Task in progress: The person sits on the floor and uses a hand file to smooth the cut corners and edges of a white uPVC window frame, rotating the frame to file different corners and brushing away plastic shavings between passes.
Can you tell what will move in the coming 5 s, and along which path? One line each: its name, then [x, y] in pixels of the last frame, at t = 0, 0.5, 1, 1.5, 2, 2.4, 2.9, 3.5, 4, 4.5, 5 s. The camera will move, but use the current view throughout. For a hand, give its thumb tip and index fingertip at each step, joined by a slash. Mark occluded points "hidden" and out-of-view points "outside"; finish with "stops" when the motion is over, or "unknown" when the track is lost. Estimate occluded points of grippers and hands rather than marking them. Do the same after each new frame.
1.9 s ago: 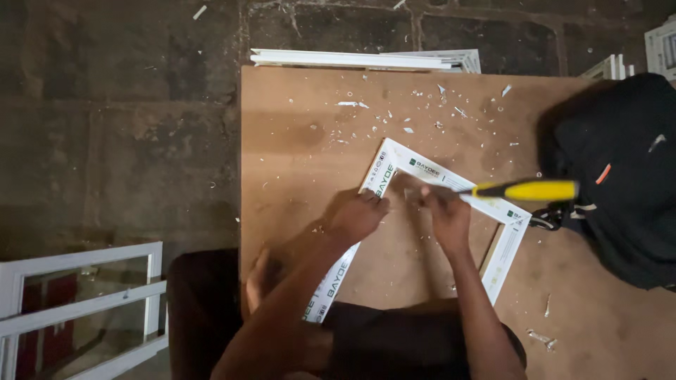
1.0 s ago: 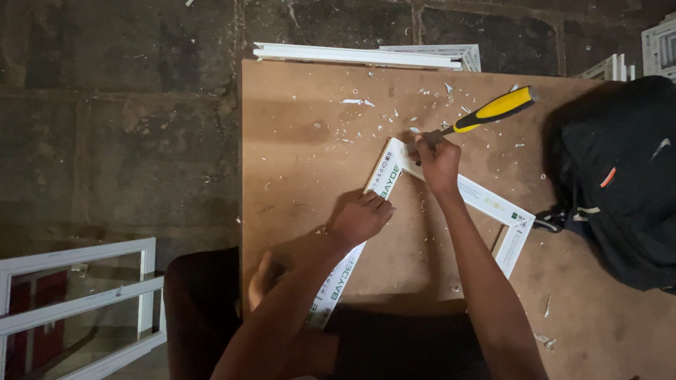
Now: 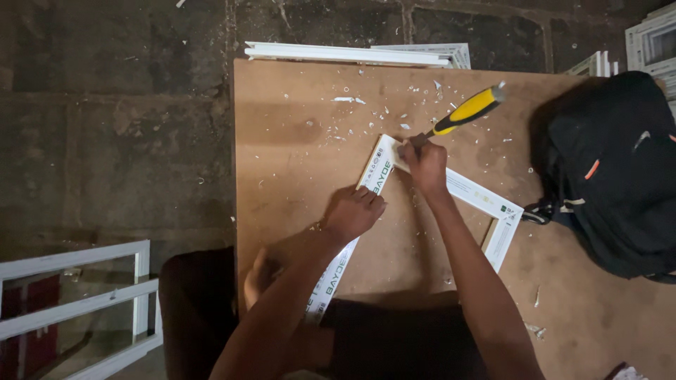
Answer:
yellow and black handled chisel-like file: [449, 123] [448, 149] [530, 256] [546, 236] [544, 231] [538, 229] [540, 228] [533, 224] [532, 224] [543, 226] [541, 223]
white uPVC window frame with printed tape: [456, 184] [461, 191] [474, 196] stops
left hand: [382, 205]/[374, 207] [382, 209]/[375, 211] [398, 182]/[398, 169] [412, 175]/[404, 170] [412, 173]/[402, 170] [410, 173]/[402, 168] [410, 171]/[405, 168] [401, 172]/[402, 166] [405, 165]/[400, 161] [406, 177]/[404, 172] [403, 167]/[404, 162]
right hand: [404, 138]/[404, 138] [411, 167]/[412, 168] [470, 238]/[471, 231] [487, 221]/[485, 215] [488, 219]/[484, 214] [482, 217]/[482, 212] [485, 218]/[482, 213] [479, 216]/[476, 212] [478, 220]/[475, 212] [488, 217]/[485, 214] [486, 214]/[480, 214]

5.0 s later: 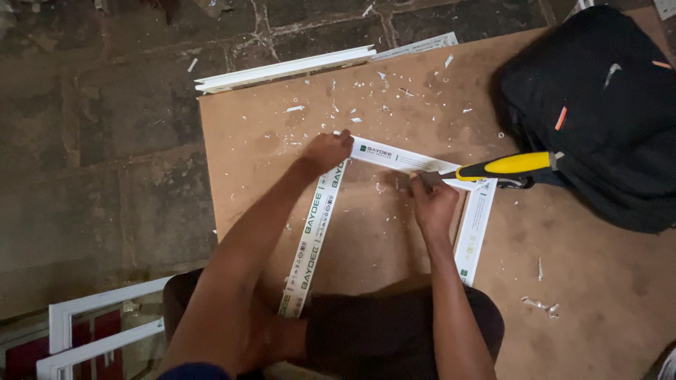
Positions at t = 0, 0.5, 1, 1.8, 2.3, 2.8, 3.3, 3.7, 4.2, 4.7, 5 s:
yellow and black handled chisel-like file: [474, 172] [475, 171] [482, 172] [484, 179] [484, 181] [481, 178] [476, 179] [404, 191] [356, 186] [350, 171] [348, 168]
white uPVC window frame with printed tape: [410, 161] [413, 161] [413, 161] [411, 158] [410, 158] [410, 157] [407, 155] [407, 155] [398, 153] stops
left hand: [344, 150]/[344, 146] [332, 113]/[328, 111] [306, 144]/[311, 134] [345, 131]/[332, 128] [342, 126]/[333, 131] [347, 128]/[332, 136] [326, 116]/[323, 119] [355, 186]/[359, 182] [329, 145]/[334, 152] [327, 151]/[303, 134] [328, 154]/[305, 137]
right hand: [414, 175]/[413, 177] [416, 174]/[416, 175] [424, 174]/[426, 169] [424, 169]/[427, 164] [423, 170]/[426, 166] [420, 169]/[421, 166] [414, 170]/[417, 165] [372, 179]/[365, 181] [364, 208]/[369, 182] [359, 186]/[359, 166] [353, 183]/[355, 164]

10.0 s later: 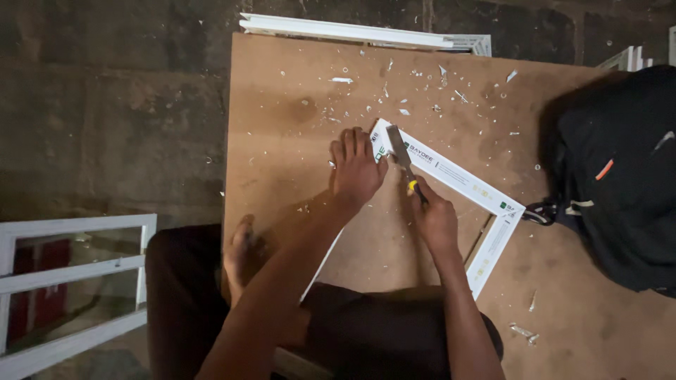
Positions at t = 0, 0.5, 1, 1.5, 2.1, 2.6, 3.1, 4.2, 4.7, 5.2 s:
yellow and black handled chisel-like file: [410, 178] [409, 178] [409, 180] [409, 176] [410, 181] [420, 171] [434, 175] outside outside outside
white uPVC window frame with printed tape: [448, 173] [447, 172] [447, 173] [447, 173] [448, 172] [447, 174] [452, 178] [440, 188] [345, 147] [304, 163]
left hand: [385, 160]/[363, 134] [384, 161]/[363, 134] [384, 160]/[363, 133] [384, 159]/[364, 134] [383, 158]/[362, 132] [384, 164]/[384, 133] [402, 161]/[394, 113] [341, 255]/[309, 234] [273, 284]/[254, 280] [248, 330]/[254, 316]
right hand: [414, 197]/[418, 177] [412, 195]/[418, 177] [412, 194]/[417, 176] [412, 195]/[417, 177] [412, 196]/[417, 177] [421, 186]/[428, 172] [435, 186]/[434, 180] outside outside outside

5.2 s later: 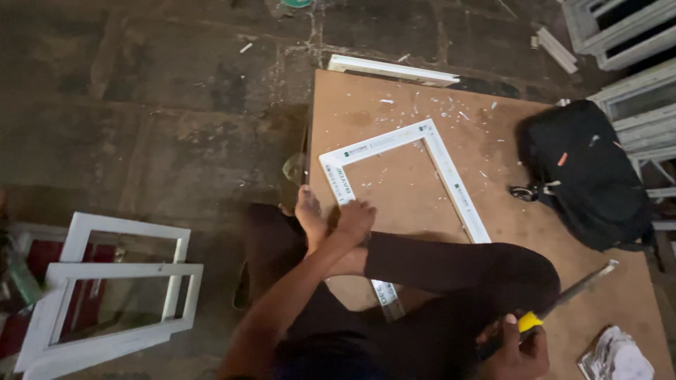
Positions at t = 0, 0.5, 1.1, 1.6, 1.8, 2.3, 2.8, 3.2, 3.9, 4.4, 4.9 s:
yellow and black handled chisel-like file: [541, 313] [515, 306] [464, 287] [429, 291] [426, 282] [406, 269] [474, 225] [493, 168] [470, 105] [484, 119] [493, 134]
white uPVC window frame with printed tape: [378, 145] [377, 144] [375, 153] [371, 163] [365, 172] [370, 169] [370, 169] [414, 141] [417, 138] [421, 139] [423, 140]
left hand: [373, 225]/[374, 219] [367, 234]/[368, 234] [371, 244]/[376, 242] [365, 242]/[372, 237] [374, 245]/[378, 242] [392, 215]/[394, 228] [415, 201]/[420, 211] [420, 139]/[423, 114] [415, 132]/[416, 111] [415, 136]/[430, 124] [418, 135]/[429, 114]
right hand: [510, 317]/[513, 314] [486, 312]/[492, 307] [446, 299]/[449, 294] [422, 307]/[422, 301] [422, 298]/[420, 292] [415, 286]/[410, 281] [439, 221]/[440, 211] [460, 156]/[457, 155] [439, 106]/[437, 104] [452, 115]/[449, 115] [462, 125]/[459, 125]

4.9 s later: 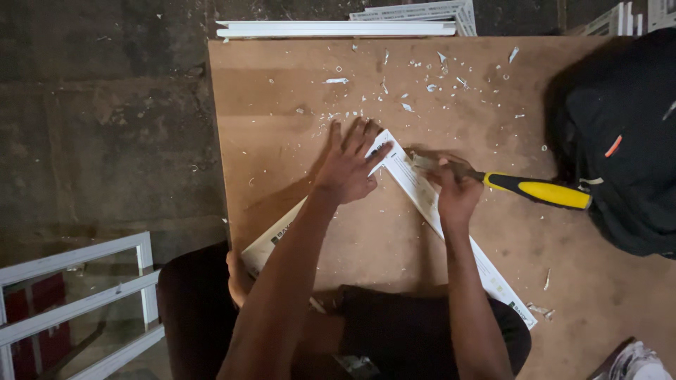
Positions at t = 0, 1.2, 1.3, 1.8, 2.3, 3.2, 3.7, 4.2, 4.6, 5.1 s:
yellow and black handled chisel-like file: [499, 182] [460, 129] [457, 131] [454, 156] [454, 132] [444, 130] [441, 151] [524, 284] [530, 267] [529, 269]
white uPVC window frame with printed tape: [391, 154] [384, 154] [383, 154] [384, 152] [382, 154] [382, 156] [380, 150] [394, 160] [399, 162] [401, 166]
left hand: [372, 178]/[389, 142] [371, 175]/[371, 131] [370, 175]/[370, 131] [370, 176]/[368, 132] [367, 177]/[363, 134] [366, 176]/[362, 132] [368, 179]/[360, 135] [379, 178]/[380, 150] [397, 177]/[390, 166] [408, 182]/[406, 169]
right hand: [445, 161]/[442, 157] [407, 131]/[406, 133] [407, 131]/[406, 134] [403, 156]/[401, 156] [401, 131]/[399, 128] [394, 134]/[391, 136] [392, 153]/[391, 153] [473, 255]/[473, 250] [478, 247]/[475, 243] [478, 249]/[475, 243]

